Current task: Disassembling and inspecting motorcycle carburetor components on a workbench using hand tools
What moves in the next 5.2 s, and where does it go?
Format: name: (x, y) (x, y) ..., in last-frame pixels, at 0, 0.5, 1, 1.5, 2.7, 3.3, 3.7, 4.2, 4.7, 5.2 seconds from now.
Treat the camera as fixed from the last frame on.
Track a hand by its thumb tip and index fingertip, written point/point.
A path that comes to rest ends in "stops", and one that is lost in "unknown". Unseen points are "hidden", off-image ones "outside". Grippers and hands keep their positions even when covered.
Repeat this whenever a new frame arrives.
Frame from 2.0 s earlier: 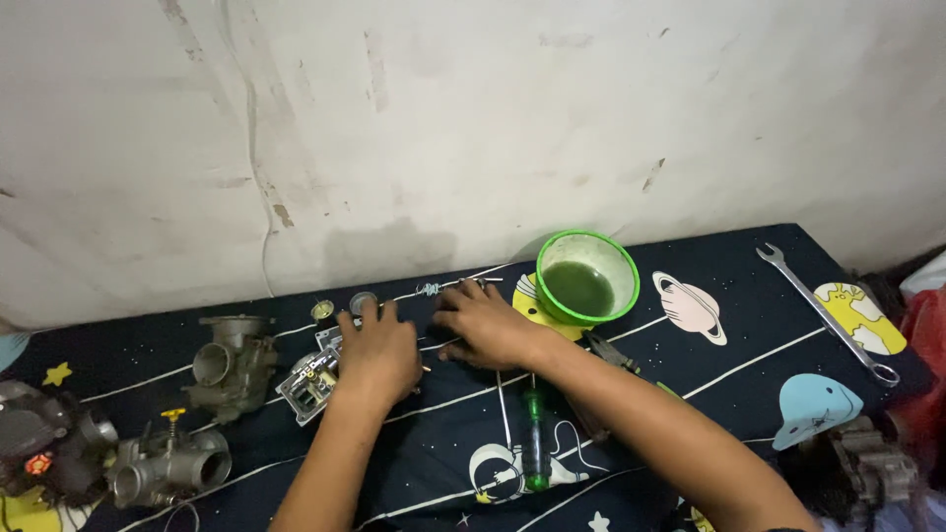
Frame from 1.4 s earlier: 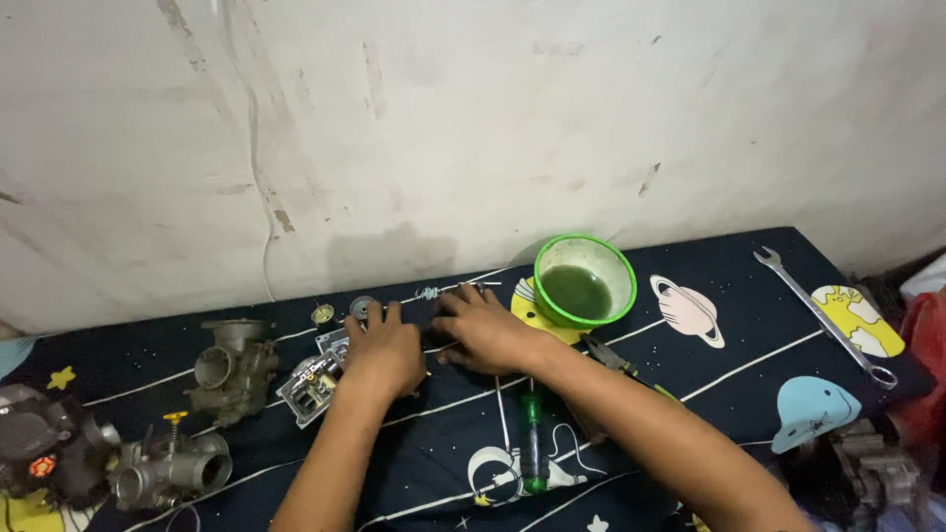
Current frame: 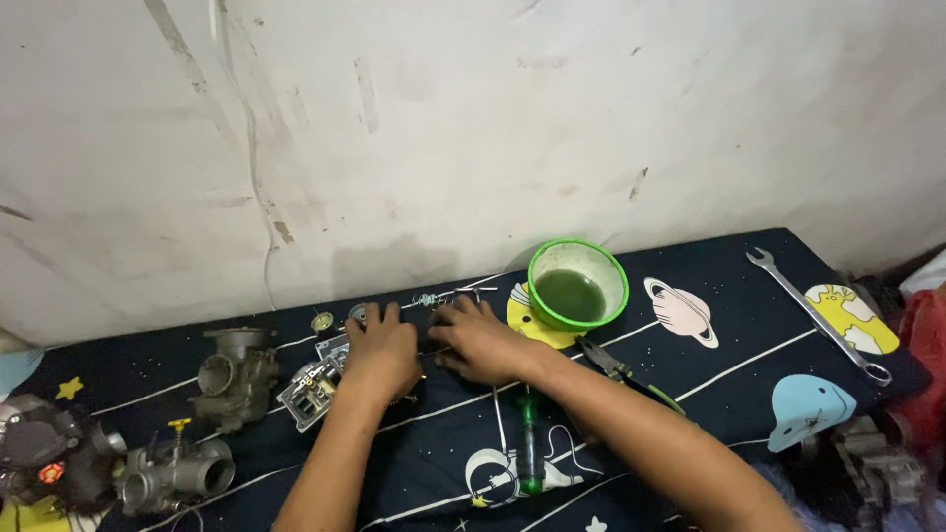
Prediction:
silver carburetor body: (313, 393) (313, 393) (317, 390) (321, 387) (329, 386) (330, 385) stops
small brass carburetor jet: hidden (420, 343) (367, 354) hidden hidden hidden hidden hidden hidden hidden
left hand: (410, 362)/(403, 343) (408, 348)/(400, 341) (359, 365)/(353, 358) (325, 403)/(296, 363) (315, 412)/(299, 375) (312, 413)/(296, 373) (310, 416)/(294, 378) (310, 416)/(291, 383) (307, 413)/(292, 381) (311, 417)/(299, 375)
right hand: (441, 363)/(431, 344) (428, 348)/(433, 332) (372, 355)/(376, 347) (342, 356)/(342, 349) (332, 353)/(331, 346) (328, 353)/(325, 348) stops

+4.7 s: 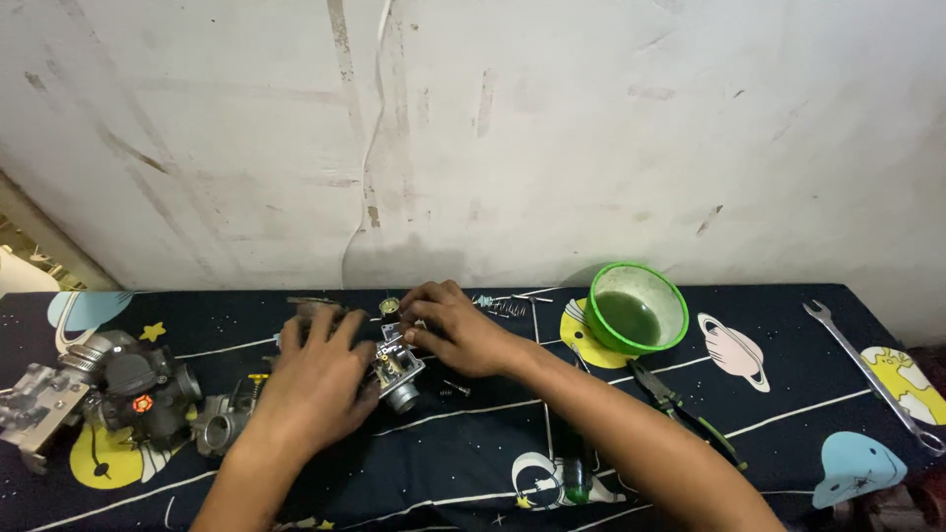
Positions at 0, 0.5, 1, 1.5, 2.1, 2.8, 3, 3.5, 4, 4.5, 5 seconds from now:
right hand: (404, 337)/(403, 330) (404, 334)/(403, 332) (402, 336)/(400, 335) (400, 337)/(393, 335) (395, 337)/(392, 339) (390, 338)/(393, 343) (388, 337)/(393, 343) (391, 338)/(399, 345) (391, 334)/(392, 344) (394, 337)/(390, 347) (384, 342)/(388, 350)

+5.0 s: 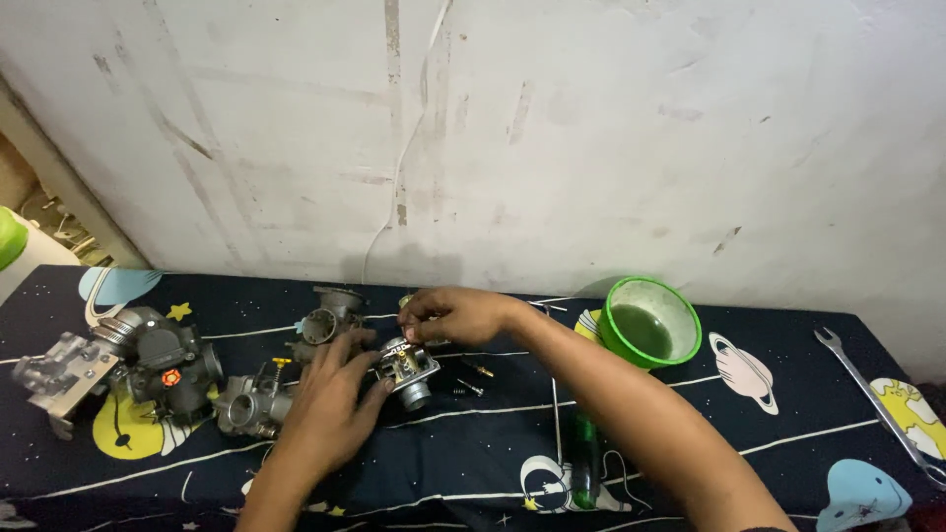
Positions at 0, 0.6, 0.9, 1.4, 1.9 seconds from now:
left hand: (390, 383)/(385, 355) (399, 383)/(385, 348) (401, 382)/(390, 351) (401, 381)/(386, 350) (409, 390)/(386, 350)
right hand: (408, 337)/(411, 345) (410, 329)/(418, 340) (413, 332)/(417, 340) (415, 333)/(410, 341) (416, 356)/(410, 342)

